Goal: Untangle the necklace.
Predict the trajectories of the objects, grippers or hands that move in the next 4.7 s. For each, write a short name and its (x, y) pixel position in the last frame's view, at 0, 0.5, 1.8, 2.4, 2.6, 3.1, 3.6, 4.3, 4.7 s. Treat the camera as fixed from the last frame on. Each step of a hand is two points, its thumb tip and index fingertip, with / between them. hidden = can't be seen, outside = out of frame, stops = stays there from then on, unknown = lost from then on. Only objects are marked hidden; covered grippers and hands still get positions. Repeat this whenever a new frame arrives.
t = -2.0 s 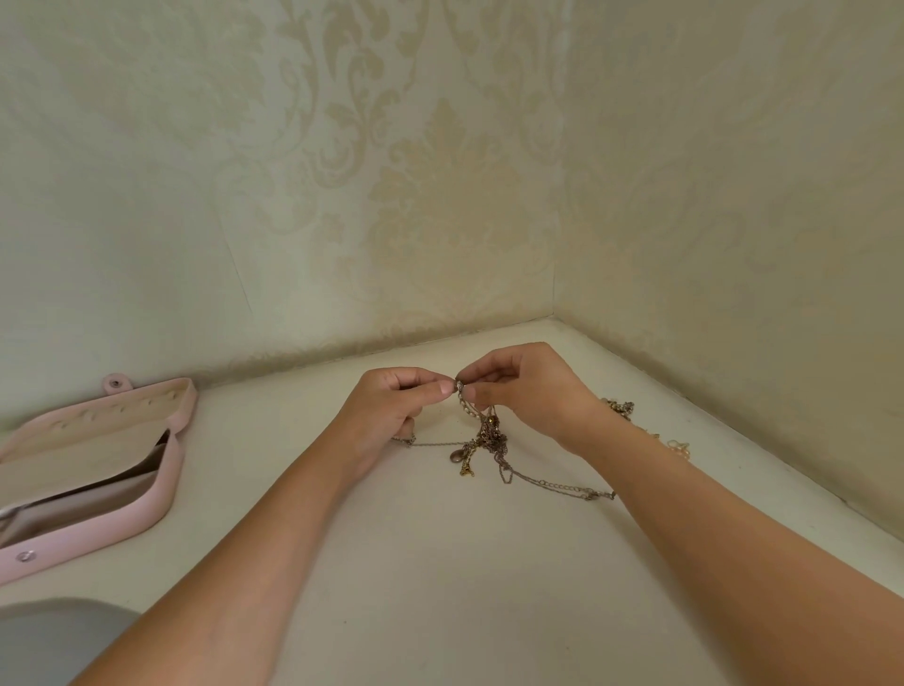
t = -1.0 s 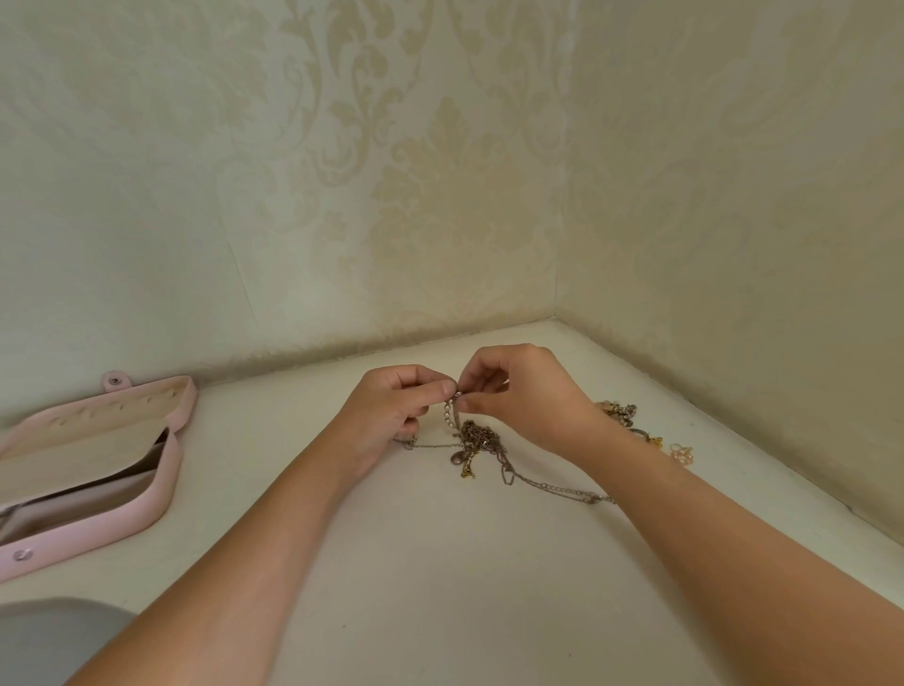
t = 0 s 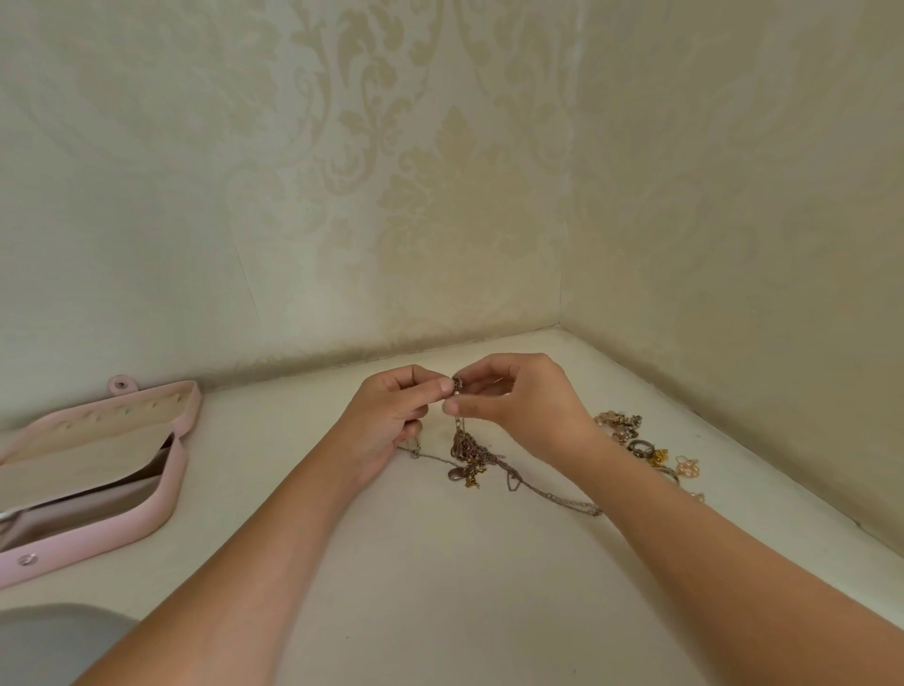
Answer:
tangled bunch of necklaces: (468, 450) (469, 449) (500, 457) (473, 446) (484, 454) (481, 455) (482, 453) (485, 440) (480, 436)
left hand: (452, 387)/(450, 392) (453, 386)/(452, 389) (459, 387)/(467, 391) (472, 407)/(474, 412) (469, 396)/(461, 414) (450, 400)/(454, 406) (459, 426)/(486, 420) (477, 409)/(478, 417) (463, 420)/(479, 413)
right hand: (441, 403)/(453, 385) (464, 389)/(464, 381) (469, 387)/(454, 363) (503, 352)/(505, 396) (500, 367)/(507, 401) (460, 431)/(488, 431) (477, 454)/(479, 435) (479, 412)/(478, 407) (462, 403)/(469, 424)

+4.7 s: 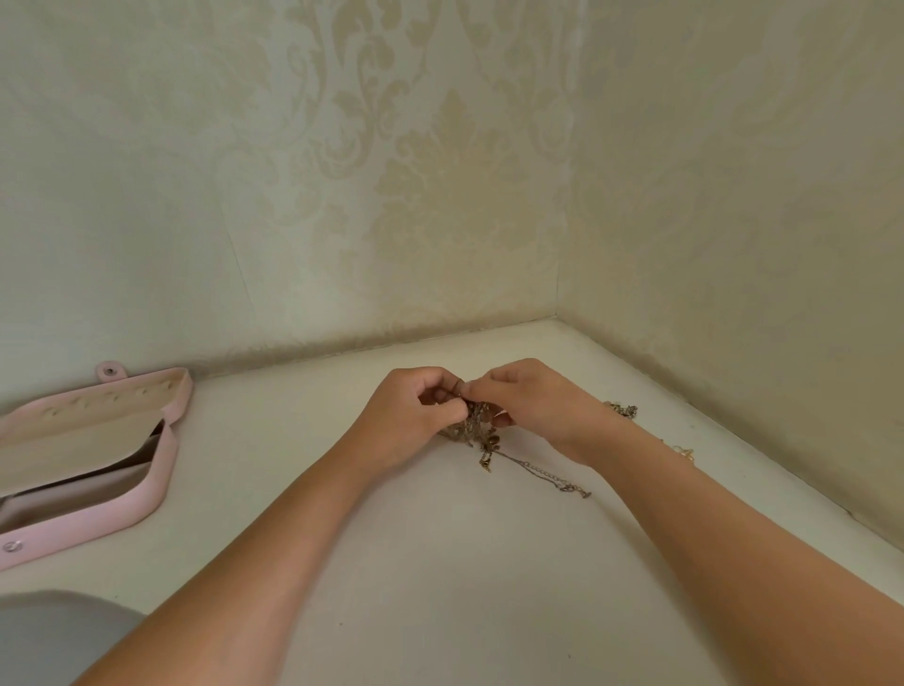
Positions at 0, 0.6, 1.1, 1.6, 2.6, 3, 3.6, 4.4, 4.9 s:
tangled bunch of necklaces: (476, 424) (472, 391) (454, 372) (415, 339) (406, 366) (424, 383) (435, 399) (447, 378) (463, 397)
left hand: (459, 409)/(476, 402) (462, 378)/(469, 383) (439, 366)/(445, 348) (390, 331)/(377, 346) (367, 342)/(367, 356) (398, 343)/(400, 363) (441, 352)/(442, 372) (444, 345)/(440, 369) (461, 362)/(463, 382)
right hand: (458, 392)/(465, 413) (483, 359)/(475, 358) (486, 339)/(470, 353) (514, 316)/(527, 342) (552, 345)/(592, 400) (627, 387)/(639, 396) (450, 412)/(454, 412) (463, 361)/(457, 363) (462, 350)/(454, 348)

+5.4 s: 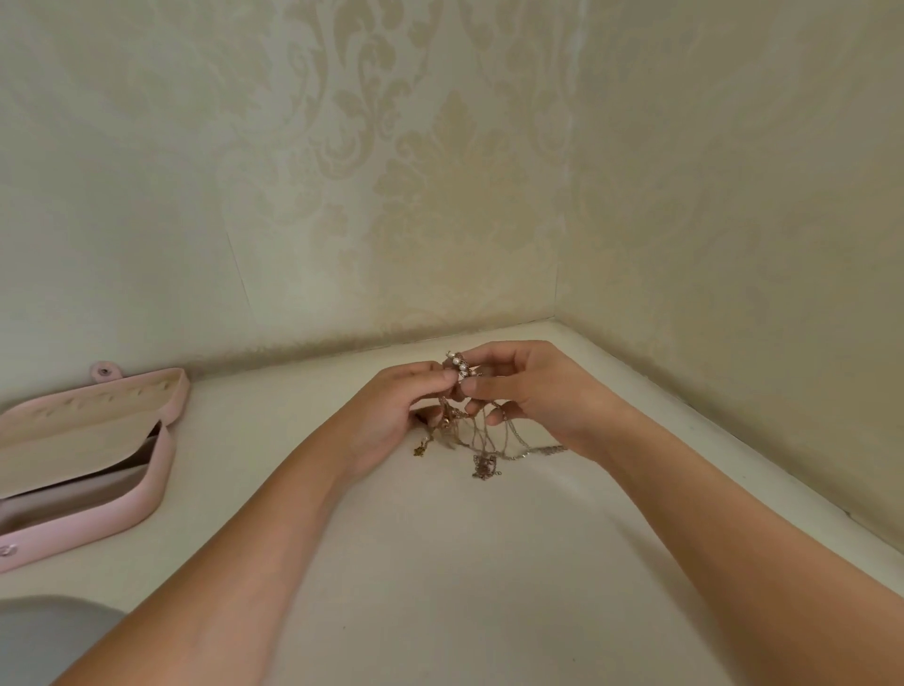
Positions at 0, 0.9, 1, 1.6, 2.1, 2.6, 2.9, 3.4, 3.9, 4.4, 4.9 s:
tangled bunch of necklaces: (463, 417) (442, 426) (440, 424) (397, 383) (426, 412) (433, 435) (419, 431) (413, 423) (419, 426) (420, 420) (417, 428)
left hand: (461, 379)/(468, 396) (416, 343)/(422, 354) (410, 338)/(410, 355) (338, 337)/(352, 345) (356, 352)/(371, 362) (404, 339)/(414, 355) (397, 333)/(408, 348) (387, 333)/(398, 350) (388, 330)/(407, 341) (381, 324)/(389, 333) (381, 349)/(396, 357)
right hand: (460, 386)/(444, 372) (514, 333)/(522, 351) (555, 292)/(546, 330) (536, 352)/(569, 366) (604, 374)/(614, 382) (445, 417)/(446, 415) (437, 414)/(430, 420) (452, 428)/(452, 420) (430, 396)/(439, 399) (447, 378)/(433, 366) (471, 382)/(467, 377)

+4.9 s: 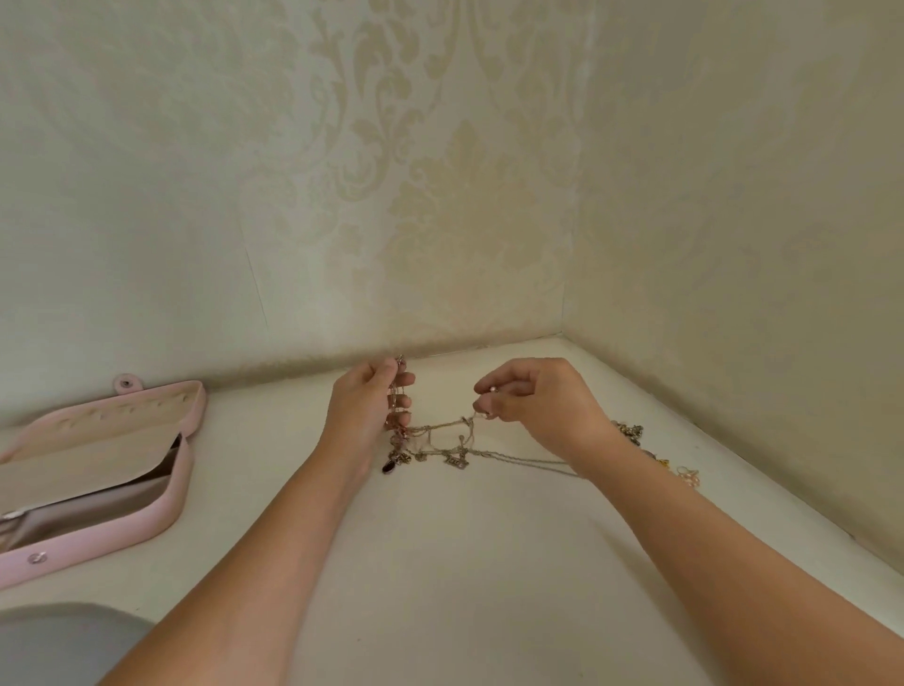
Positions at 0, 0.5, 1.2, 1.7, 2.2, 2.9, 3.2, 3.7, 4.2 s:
tangled bunch of necklaces: (428, 444) (471, 457) (493, 470) (448, 474) (437, 480) (443, 480) (457, 464) stops
left hand: (393, 366)/(408, 374) (477, 400)/(495, 396) (448, 351)/(427, 395) (432, 351)/(459, 324) (424, 345)/(446, 318) (417, 345)/(433, 339) (461, 376)/(457, 318) (483, 414)/(487, 341) (468, 389)/(468, 325)
right hand: (481, 400)/(477, 395) (495, 354)/(485, 351) (519, 350)/(512, 343) (479, 363)/(461, 401) (452, 429)/(439, 416) (439, 418)/(429, 433) (485, 359)/(477, 384) (485, 356)/(469, 372) (484, 414)/(471, 396)

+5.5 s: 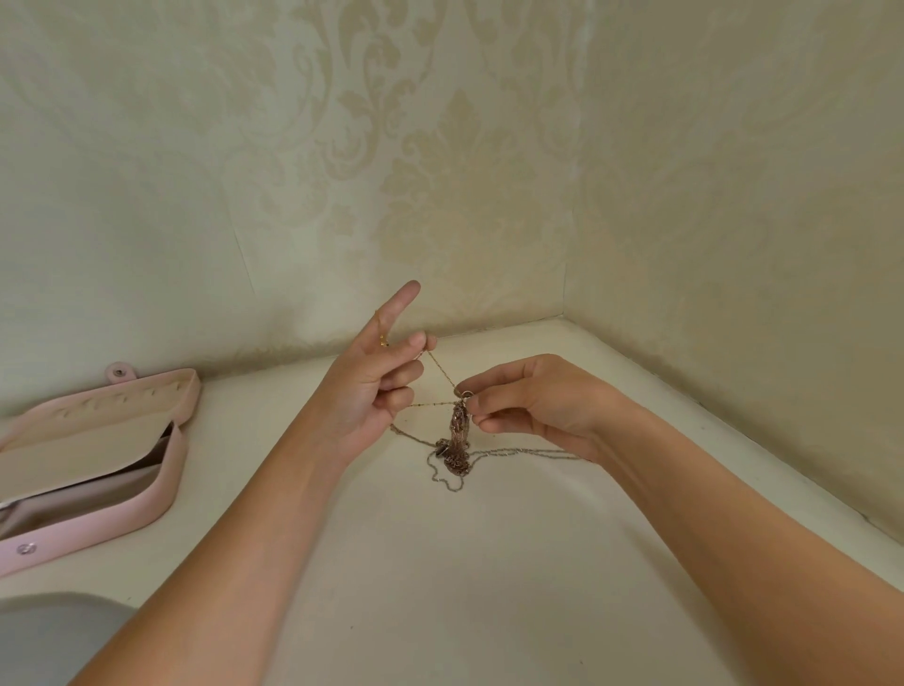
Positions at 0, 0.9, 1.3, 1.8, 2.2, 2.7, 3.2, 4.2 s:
tangled bunch of necklaces: (458, 441) (459, 441) (469, 427) (456, 428) (463, 495) (482, 497) (485, 497) (485, 469)
left hand: (431, 340)/(429, 284) (419, 339)/(410, 303) (407, 345)/(394, 313) (384, 347)/(379, 321) (359, 491)/(311, 558) (391, 600)/(387, 607) (481, 479)/(497, 451) (487, 436)/(485, 446)
right hand: (465, 414)/(456, 398) (514, 372)/(512, 377) (502, 325)/(500, 323) (517, 390)/(501, 400) (556, 525)/(551, 520) (508, 502)/(550, 515) (497, 496)/(508, 500) (484, 455)/(489, 443)

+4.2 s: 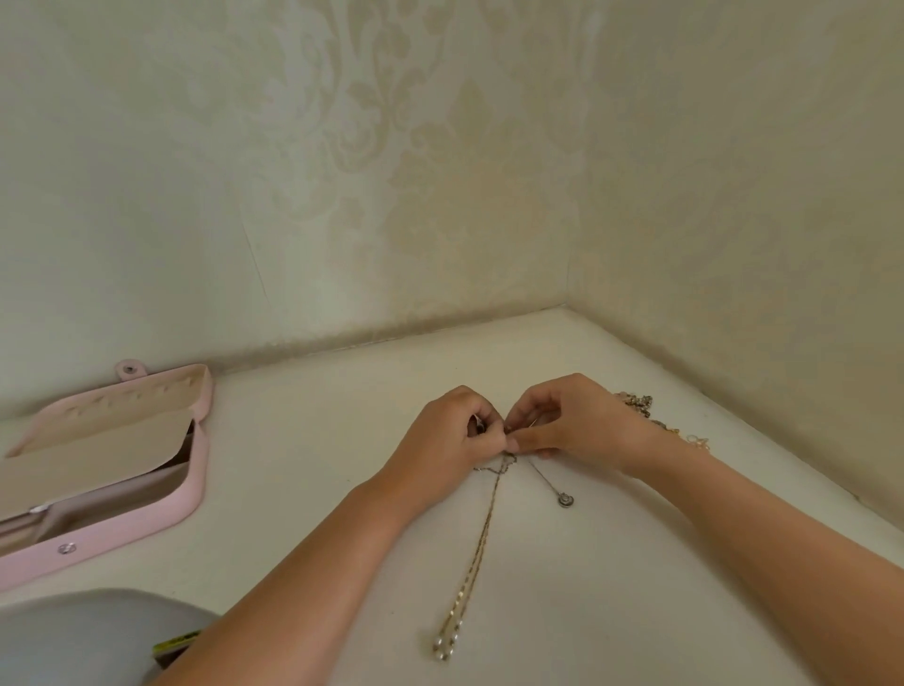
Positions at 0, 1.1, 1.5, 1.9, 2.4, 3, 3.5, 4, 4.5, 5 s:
tangled bunch of necklaces: (503, 460) (503, 455) (495, 443) (498, 439) (498, 432) (494, 439) (495, 438) (495, 439) (486, 442) (483, 437)
left hand: (503, 427)/(502, 438) (517, 413)/(505, 448) (505, 412)/(500, 413) (499, 413)/(506, 411) (487, 403)/(480, 411) (510, 386)/(509, 403) (509, 394)/(508, 393) (504, 407)/(498, 410) (500, 393)/(497, 415) (488, 389)/(504, 396)
right hand: (502, 447)/(506, 435) (516, 419)/(507, 418) (496, 411)/(500, 412) (508, 404)/(502, 408) (520, 385)/(522, 388) (519, 364)/(514, 362) (515, 365)/(513, 366) (509, 371)/(507, 371) (496, 382)/(496, 382) (502, 371)/(504, 374)

